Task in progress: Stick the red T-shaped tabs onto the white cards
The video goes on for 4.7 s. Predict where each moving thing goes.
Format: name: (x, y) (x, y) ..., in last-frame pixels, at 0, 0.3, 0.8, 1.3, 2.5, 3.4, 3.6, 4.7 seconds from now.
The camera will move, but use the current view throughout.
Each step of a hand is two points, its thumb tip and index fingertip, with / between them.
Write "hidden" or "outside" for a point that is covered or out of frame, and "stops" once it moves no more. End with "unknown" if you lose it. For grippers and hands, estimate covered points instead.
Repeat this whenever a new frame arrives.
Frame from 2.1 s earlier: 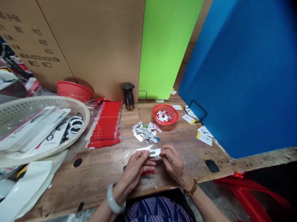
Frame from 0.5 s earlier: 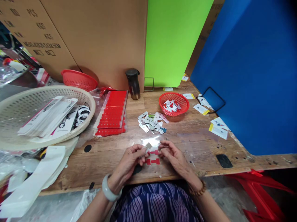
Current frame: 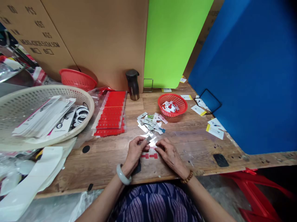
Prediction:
small white card: (148, 140) (149, 140) (147, 140) (147, 140) (157, 155) stops
red T-shaped tab: (155, 148) (154, 150) (153, 148) (159, 148) (172, 155) stops
left hand: (150, 140)/(148, 140) (151, 139)/(149, 140) (151, 139)/(148, 139) (151, 141)/(148, 139) (163, 162)/(161, 152) (164, 158)/(160, 151) (164, 155)/(159, 150) (163, 158)/(159, 152)
right hand: (157, 147)/(156, 147) (157, 148)/(156, 150) (156, 148)/(155, 151) (159, 151)/(160, 152) (165, 155)/(166, 157) (164, 155)/(165, 157) (164, 156)/(164, 157) (165, 154)/(163, 155)

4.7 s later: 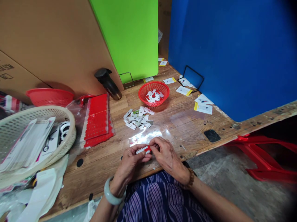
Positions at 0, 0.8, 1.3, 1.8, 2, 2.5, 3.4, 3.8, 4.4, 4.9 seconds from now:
small white card: (143, 150) (143, 150) (142, 151) (147, 107) hidden hidden hidden hidden hidden hidden
red T-shaped tab: (148, 149) (147, 148) (146, 151) (150, 109) hidden hidden hidden hidden hidden hidden
small white card: hidden hidden hidden hidden hidden (149, 123) (139, 145) (137, 145) (137, 140) (138, 140)
left hand: (150, 151)/(148, 146) (147, 152)/(146, 146) (148, 152)/(146, 146) (142, 146)/(140, 142) (145, 147)/(142, 142) (149, 145)/(145, 141) (141, 143)/(140, 143) (139, 144)/(138, 143) (141, 140)/(137, 138) (141, 140)/(138, 137)
right hand: (153, 147)/(150, 148) (152, 145)/(150, 144) (145, 146)/(149, 149) (150, 110)/(152, 114) (151, 111)/(151, 104) (153, 124)/(152, 122) (144, 147)/(142, 143) (144, 146)/(141, 140) (151, 150)/(148, 150) (153, 152)/(150, 154)

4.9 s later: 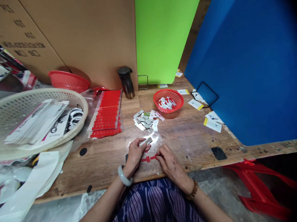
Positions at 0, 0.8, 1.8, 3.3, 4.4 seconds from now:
small white card: (146, 142) (146, 142) (153, 153) (153, 152) (151, 151)
red T-shaped tab: (154, 157) (155, 161) (158, 153) (158, 152) (156, 151)
left hand: (149, 143)/(146, 139) (150, 142)/(146, 139) (156, 157)/(155, 149) (159, 153)/(157, 149) (156, 152)/(153, 148)
right hand: (160, 156)/(157, 158) (159, 162)/(160, 166) (164, 152)/(163, 153) (163, 151)/(162, 153) (161, 150)/(160, 151)

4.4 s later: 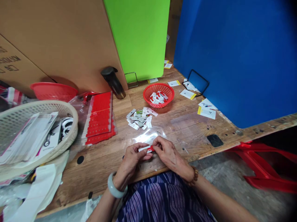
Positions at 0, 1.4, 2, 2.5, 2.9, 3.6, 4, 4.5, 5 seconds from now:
small white card: (146, 149) (144, 152) (142, 155) (145, 153) (160, 101) hidden hidden hidden hidden
red T-shaped tab: (150, 149) (149, 151) (146, 155) (150, 154) (163, 103) hidden hidden hidden hidden
small white card: hidden hidden hidden hidden hidden (147, 123) (147, 123) (147, 124) (136, 141)
left hand: (151, 150)/(148, 146) (149, 153)/(146, 148) (148, 154)/(147, 151) (151, 155)/(149, 149) (136, 149)/(137, 142) (141, 153)/(140, 141) (138, 148)/(136, 137) (139, 145)/(137, 136) (138, 138)/(138, 141)
right hand: (155, 146)/(154, 148) (153, 142)/(153, 150) (147, 151)/(150, 155) (150, 148)/(154, 155) (162, 104)/(163, 104) (149, 126)/(148, 123) (150, 125)/(150, 125) (151, 125)/(152, 123) (137, 144)/(143, 144)

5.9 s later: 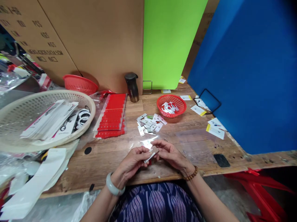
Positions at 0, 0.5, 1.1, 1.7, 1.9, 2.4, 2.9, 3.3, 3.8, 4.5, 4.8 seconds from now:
small white card: (151, 154) (153, 157) (143, 144) (144, 148) (144, 148) (144, 147) (148, 155) (150, 155) stops
red T-shaped tab: hidden hidden (147, 164) (146, 164) (146, 164) (147, 175) (153, 155) (155, 156) stops
left hand: (153, 154)/(153, 154) (155, 156)/(153, 156) (145, 144)/(141, 144) (148, 149)/(144, 147) (147, 149)/(145, 147) (146, 149)/(144, 146) (150, 157)/(150, 151) (153, 158)/(153, 151) (154, 158)/(154, 152) (156, 154)/(153, 150) (156, 155)/(153, 150)
right hand: (158, 154)/(152, 144) (157, 154)/(153, 150) (153, 161)/(151, 164) (152, 164)/(147, 163) (152, 163)/(149, 166) (152, 172)/(153, 176) (157, 153)/(159, 155) (158, 154)/(159, 157) stops

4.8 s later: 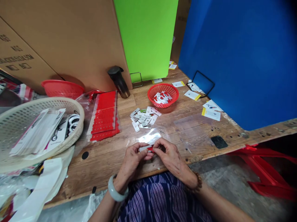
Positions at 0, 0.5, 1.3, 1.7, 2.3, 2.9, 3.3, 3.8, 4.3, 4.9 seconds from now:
right hand: (156, 148)/(155, 150) (158, 147)/(155, 149) (158, 142)/(157, 134) (149, 150)/(152, 147) (154, 141)/(152, 148) (152, 144)/(153, 148) (153, 142)/(152, 148) (150, 152)/(152, 147) (151, 150)/(152, 149) (151, 151)/(155, 153)

